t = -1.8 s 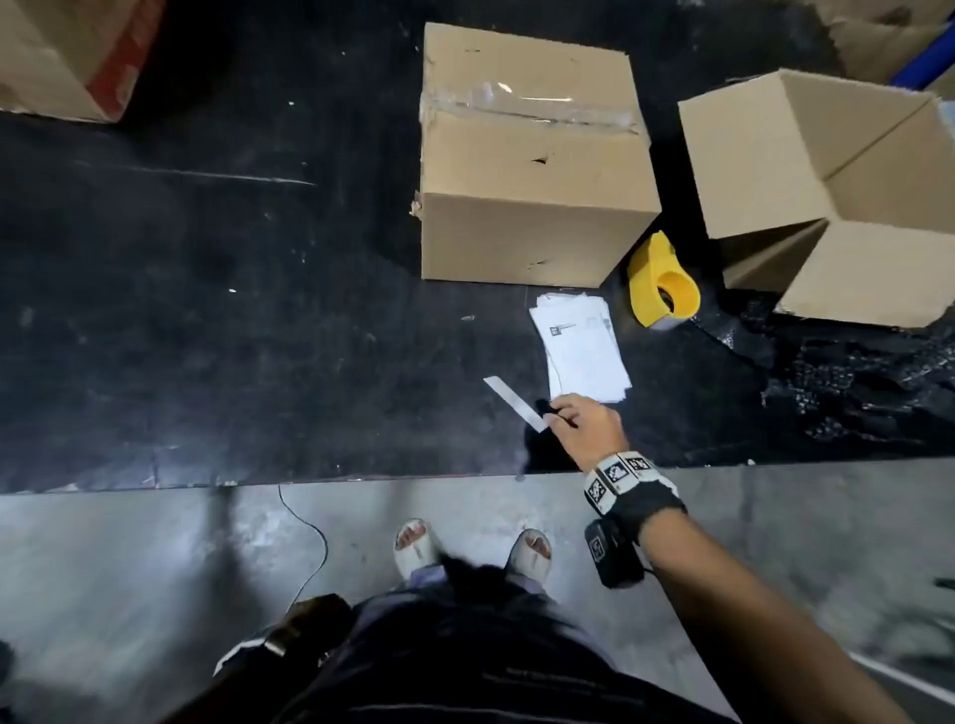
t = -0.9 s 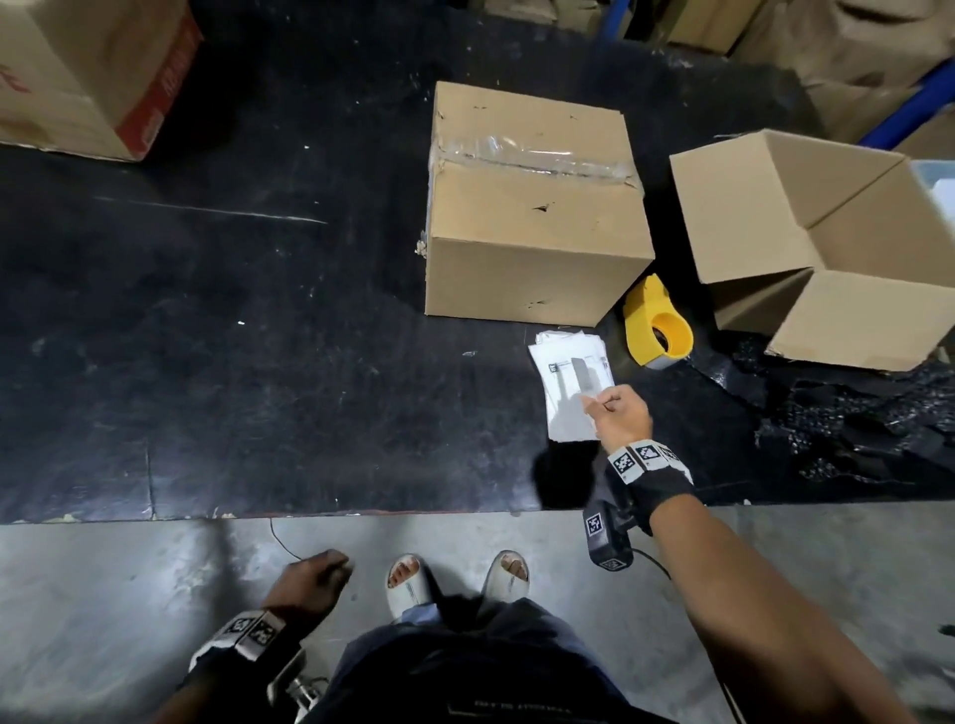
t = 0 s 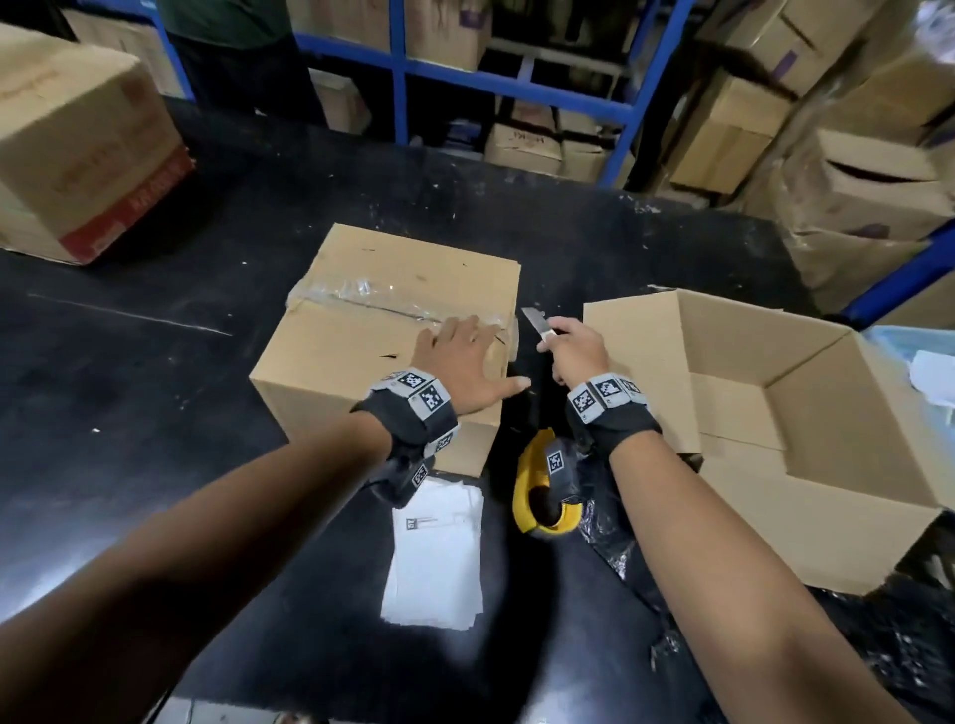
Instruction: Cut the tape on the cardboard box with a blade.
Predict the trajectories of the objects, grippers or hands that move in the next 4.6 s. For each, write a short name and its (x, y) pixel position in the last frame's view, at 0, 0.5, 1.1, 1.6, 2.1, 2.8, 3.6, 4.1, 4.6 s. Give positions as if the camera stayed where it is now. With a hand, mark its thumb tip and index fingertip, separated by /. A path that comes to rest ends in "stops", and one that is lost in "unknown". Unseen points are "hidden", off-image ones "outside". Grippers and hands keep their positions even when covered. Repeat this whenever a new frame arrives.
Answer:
thin silver blade: (540, 324) (519, 311) (493, 318) (475, 331) (474, 331) (471, 345) (459, 372) stops
plain taped cardboard box: (395, 336) (380, 317) (372, 313) (372, 315) (373, 313) (369, 320) stops
left hand: (523, 382)/(493, 331) (448, 387)/(463, 319) (436, 341)/(447, 317) (437, 341)/(448, 316) (436, 341)/(446, 315) (427, 365)/(434, 325) (416, 367)/(428, 335) stops
right hand: (550, 341)/(541, 323) (531, 317)/(518, 311) (514, 318)/(500, 319) (481, 329)/(478, 334) (487, 335)/(476, 335) (478, 351)/(481, 354) (461, 377)/(453, 372) stops

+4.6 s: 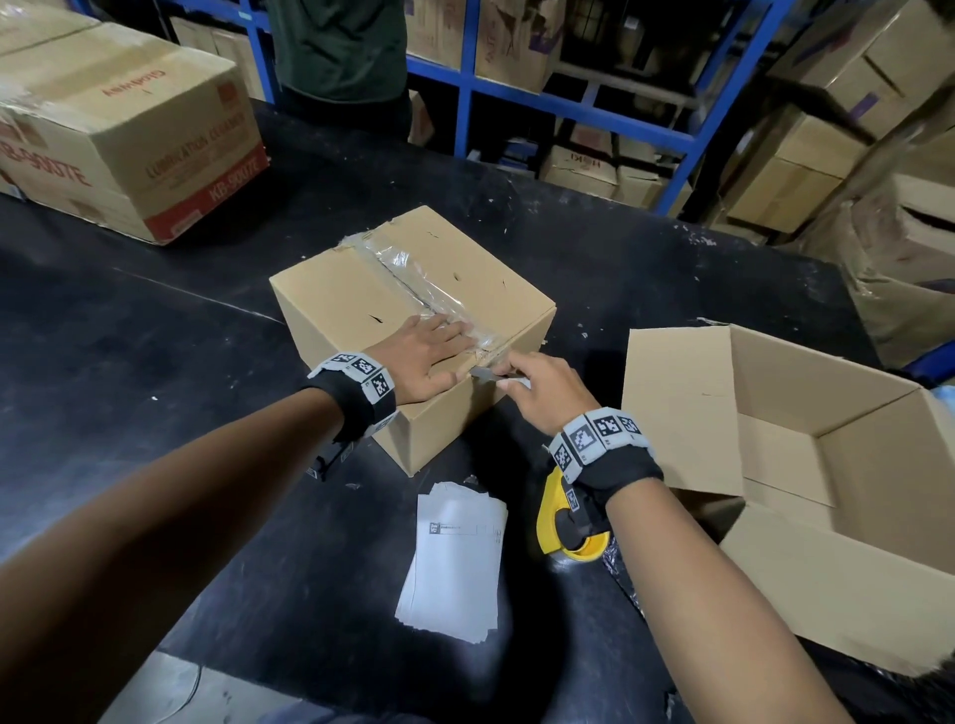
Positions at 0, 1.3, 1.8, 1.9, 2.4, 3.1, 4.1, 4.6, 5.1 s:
thin silver blade: (497, 378) (493, 366) (493, 359) (493, 358) (525, 349) (503, 360) (496, 371) (502, 320) (491, 309)
left hand: (462, 373)/(474, 341) (460, 371)/(473, 340) (457, 375)/(472, 343) (457, 375)/(472, 342) (458, 375)/(470, 345) (459, 376)/(470, 345) (455, 363)/(459, 334) (363, 356)/(375, 307) (407, 364)/(406, 330)
right hand: (502, 383)/(495, 380) (499, 376)/(498, 374) (501, 370)/(500, 368) (499, 368)/(499, 365) (541, 350)/(536, 365) (522, 359)/(515, 368) (516, 367)/(508, 381) (517, 347)/(501, 341) (504, 325)/(499, 334)

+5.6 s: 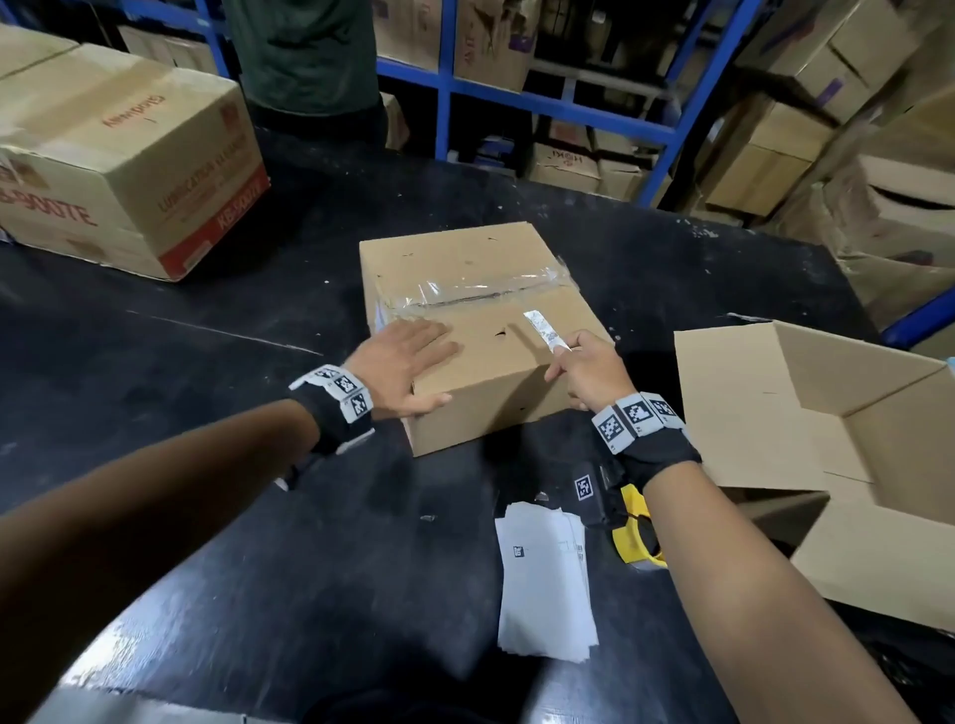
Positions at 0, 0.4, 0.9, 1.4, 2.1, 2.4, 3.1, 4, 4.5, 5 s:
thin silver blade: (546, 333) (566, 329) (548, 333) (582, 380) (579, 390) (571, 384) (547, 377) (538, 374) (551, 373) (530, 381)
plain taped cardboard box: (477, 331) (484, 335) (496, 332) (532, 331) (526, 332) stops
left hand: (451, 399)/(458, 347) (553, 415)/(535, 378) (472, 375)/(484, 337) (517, 376)/(534, 336) (505, 372)/(515, 342) (504, 372)/(513, 345) (497, 357)/(520, 336) stops
right hand: (561, 346)/(556, 356) (579, 344)/(573, 350) (561, 348)/(555, 356) (600, 388)/(599, 398) (593, 398)/(587, 399) (583, 392)/(579, 392) (552, 384)/(540, 378) (541, 380)/(531, 377) (573, 387)/(554, 393) (542, 392)/(538, 373)

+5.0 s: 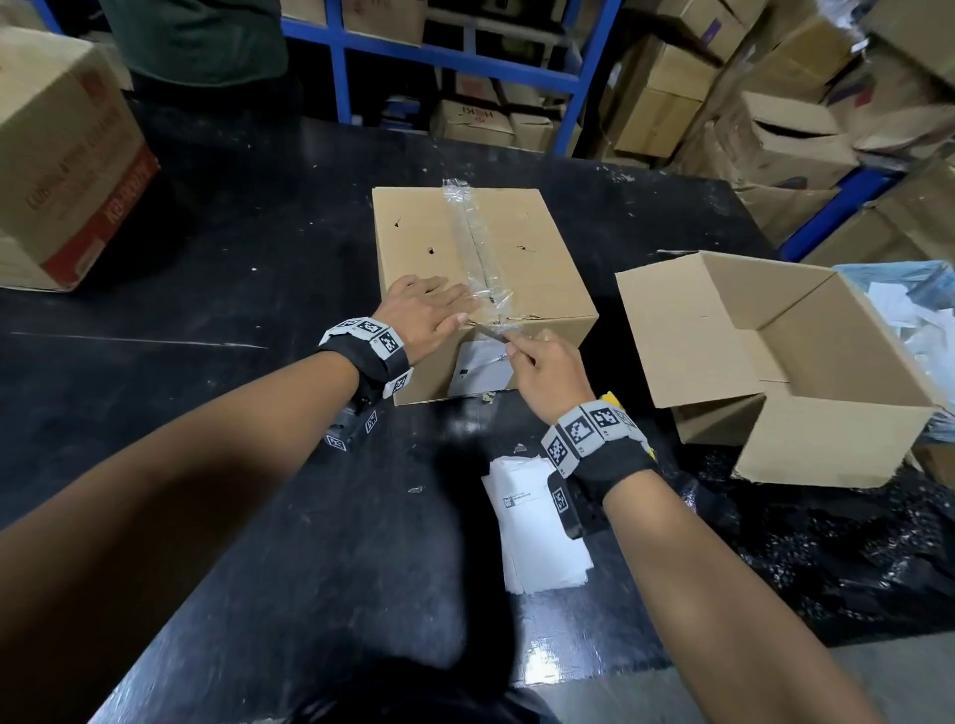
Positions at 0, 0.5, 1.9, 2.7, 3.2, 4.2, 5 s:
thin silver blade: (498, 337) (485, 331) (522, 328) (494, 243) (472, 221) (456, 227) (457, 240)
plain taped cardboard box: (479, 291) (478, 290) (480, 289) (488, 326) (469, 330) stops
left hand: (463, 314)/(478, 297) (463, 313)/(478, 296) (465, 318)/(476, 302) (472, 335)/(465, 329) (448, 256)/(446, 230) (442, 254)/(440, 226) (436, 255)/(440, 225)
right hand: (513, 346)/(504, 329) (495, 343)/(483, 331) (544, 324)/(540, 330) (513, 250)/(504, 263) (485, 216)/(490, 235) (471, 224)/(474, 233) (465, 240)/(474, 254)

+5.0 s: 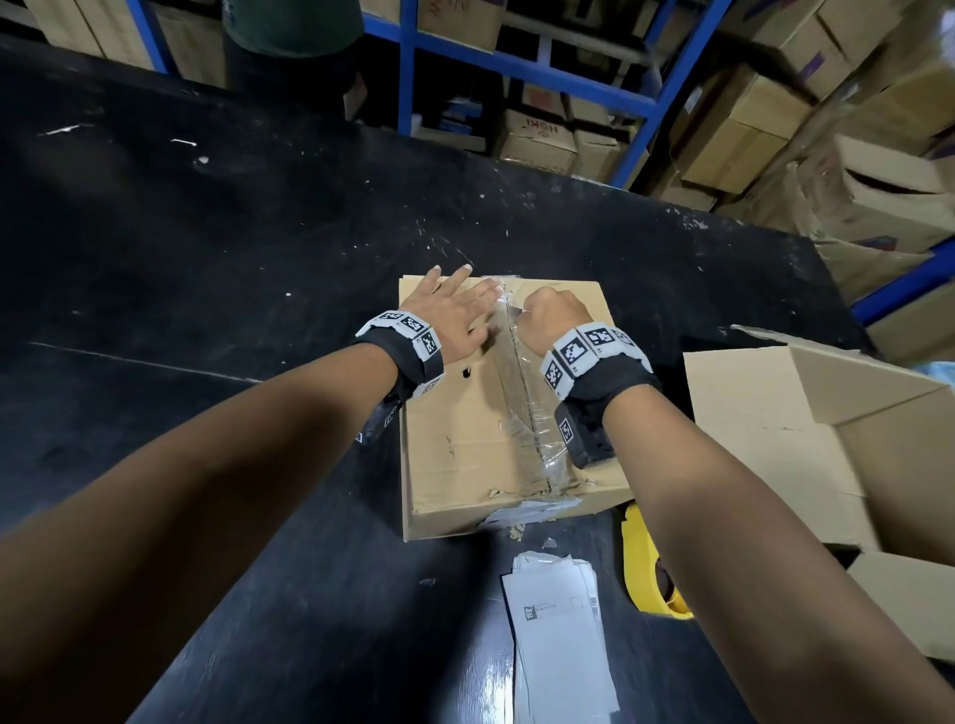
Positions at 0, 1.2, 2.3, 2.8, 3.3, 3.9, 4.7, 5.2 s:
thin silver blade: (515, 312) (519, 338) (529, 359) (520, 344) (514, 375) (528, 405) (537, 431) (545, 456)
plain taped cardboard box: (510, 406) (508, 411) (501, 418) (505, 417) (505, 415) (503, 418) (507, 419) (524, 434)
left hand: (488, 323)/(497, 285) (514, 389)/(508, 343) (511, 389)/(505, 350) (509, 388)/(505, 350) (509, 389)/(502, 355) (515, 401)/(506, 357) (506, 410)/(504, 364) (534, 499)/(520, 447)
right hand: (524, 313)/(532, 329) (535, 346)/(535, 349) (542, 358)/(549, 374) (533, 364)/(535, 369) (520, 383)/(534, 391) (535, 402)/(551, 414) (537, 434)/(561, 456) (554, 459)/(561, 459)

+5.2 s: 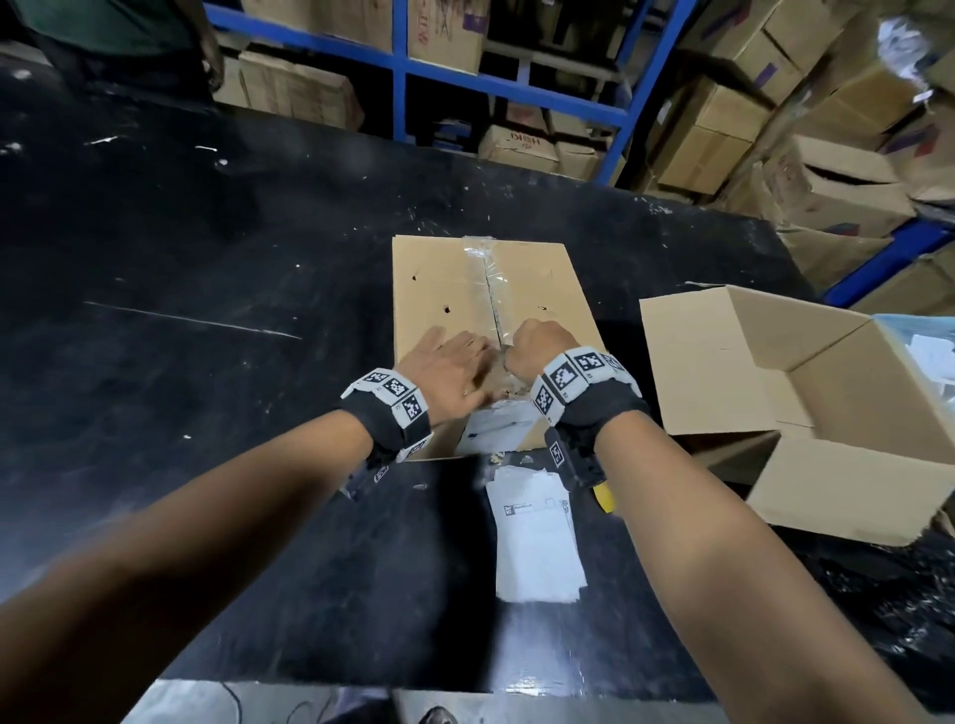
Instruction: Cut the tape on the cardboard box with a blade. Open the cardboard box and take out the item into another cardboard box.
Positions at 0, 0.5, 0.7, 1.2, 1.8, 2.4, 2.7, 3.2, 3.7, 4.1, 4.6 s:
thin silver blade: (506, 348) (501, 359) (501, 359) (507, 373) (530, 370) (473, 496) (449, 495) (449, 486) stops
plain taped cardboard box: (492, 343) (492, 349) (490, 347) (489, 347) (489, 352) (496, 352) (496, 352) (472, 339) (444, 317) (464, 335) (463, 332)
left hand: (500, 387)/(491, 356) (503, 393)/(485, 358) (505, 394)/(488, 354) (503, 393)/(488, 354) (497, 395)/(490, 348) (475, 398)/(473, 354) (472, 398)/(471, 359) (426, 386)/(435, 352) (376, 297)/(388, 283) (397, 290)/(405, 263) (444, 356)/(420, 296)
right hand: (515, 353)/(521, 356) (516, 360)/(523, 369) (513, 361)/(523, 370) (520, 374)/(529, 380) (546, 371)/(556, 394) (488, 504)/(497, 525) (468, 503)/(462, 501) (503, 362)/(500, 374) (474, 350)/(478, 334) (443, 368)/(452, 350) (507, 318)/(496, 297)

